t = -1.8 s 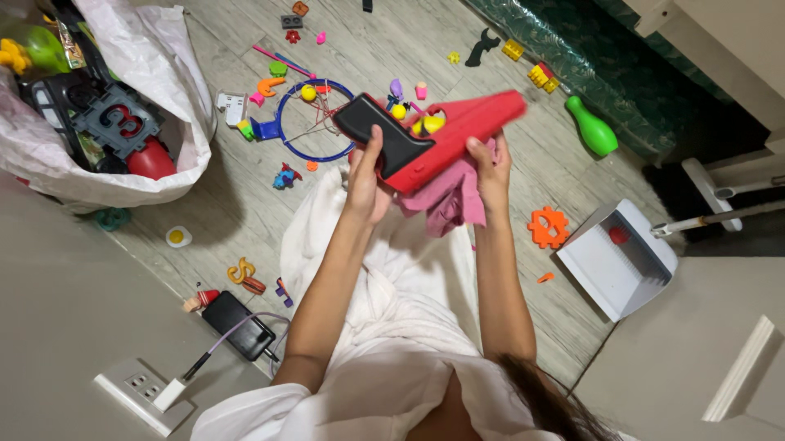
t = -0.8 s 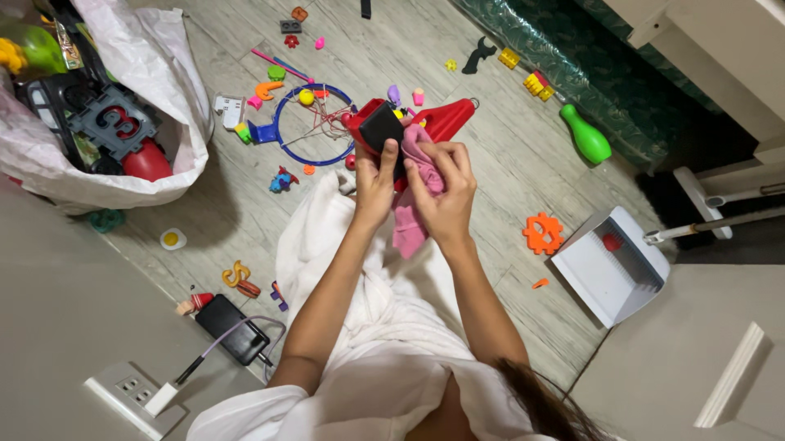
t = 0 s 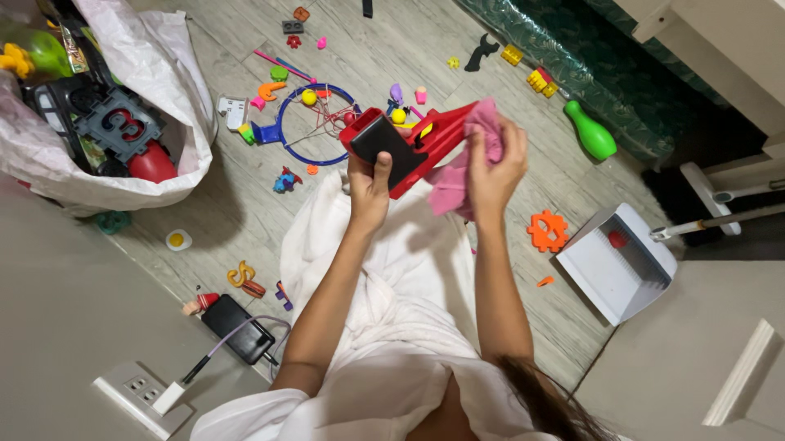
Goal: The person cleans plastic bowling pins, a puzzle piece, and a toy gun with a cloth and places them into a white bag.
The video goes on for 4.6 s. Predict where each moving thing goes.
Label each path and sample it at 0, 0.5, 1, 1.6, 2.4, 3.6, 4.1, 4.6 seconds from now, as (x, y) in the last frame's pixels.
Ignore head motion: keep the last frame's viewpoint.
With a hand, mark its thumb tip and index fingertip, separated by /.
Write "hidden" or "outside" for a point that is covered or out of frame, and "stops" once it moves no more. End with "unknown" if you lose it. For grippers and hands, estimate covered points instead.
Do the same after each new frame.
red and black toy gun: (417, 145) (411, 132) (399, 129) (407, 144) (419, 163) (413, 153) stops
pink cloth: (466, 162) (412, 185) (400, 195) (427, 159) (450, 183) (450, 173) (464, 171) (430, 178)
left hand: (388, 153)/(395, 129) (376, 145)/(372, 114) (355, 142)/(362, 122) (412, 162)/(407, 138) (425, 182)/(416, 139) (410, 163)/(394, 131) (403, 161)/(387, 128) (416, 161)/(402, 126)
right hand: (475, 128)/(489, 118) (412, 163)/(425, 144) (385, 181)/(395, 159) (424, 128)/(438, 108) (438, 152)/(445, 128) (450, 135)/(458, 119) (467, 131)/(479, 118) (435, 140)/(444, 122)

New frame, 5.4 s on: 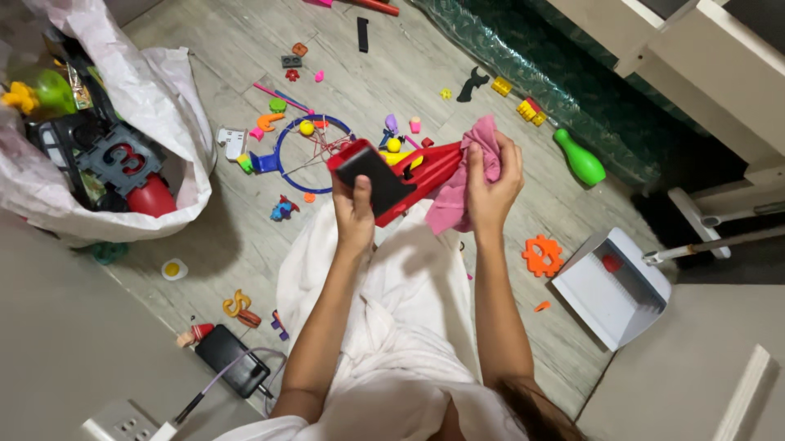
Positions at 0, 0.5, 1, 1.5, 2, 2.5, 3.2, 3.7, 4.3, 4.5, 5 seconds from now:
red and black toy gun: (402, 175) (393, 155) (413, 183) (428, 171) (456, 166) (458, 170) (401, 130) (387, 132) (416, 152) (415, 143) (422, 193)
pink cloth: (466, 178) (396, 214) (473, 173) (456, 204) (467, 210) (480, 207) (417, 191) (410, 209) (439, 183) (423, 194) (445, 202)
left hand: (371, 179)/(365, 158) (328, 165)/(355, 155) (383, 184)/(395, 180) (401, 181)/(402, 170) (374, 191)/(374, 144) (406, 211)/(423, 166) (384, 173)/(407, 169) (361, 164)/(403, 157) (418, 191)/(401, 155) (407, 186)/(397, 156) (428, 208)/(421, 172)
right hand: (472, 147)/(484, 136) (391, 196)/(402, 176) (484, 146)/(501, 138) (450, 172)/(471, 140) (482, 162)/(488, 146) (489, 161)/(496, 141) (405, 184)/(416, 159) (392, 197)/(402, 176) (437, 161)/(452, 146) (420, 177)/(433, 157) (427, 179)/(439, 159)

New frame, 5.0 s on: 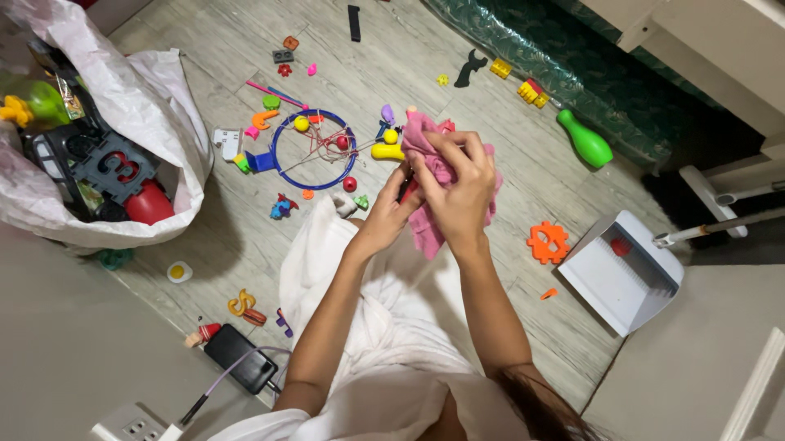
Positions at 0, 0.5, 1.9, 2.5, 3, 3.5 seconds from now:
red and black toy gun: (415, 174) (416, 177) (401, 129) (202, 112) (35, 178) (3, 133)
pink cloth: (435, 181) (450, 178) (402, 178) (388, 230) (383, 260) (379, 255)
left hand: (421, 189)/(414, 152) (431, 215)/(417, 155) (376, 169)/(380, 147) (215, 140)/(194, 131) (82, 183)/(9, 195) (83, 165)/outside
right hand: (416, 158)/(428, 136) (434, 155)/(453, 128) (391, 165)/(408, 142) (377, 211)/(386, 195) (356, 250)/(361, 237) (350, 255)/(357, 238)

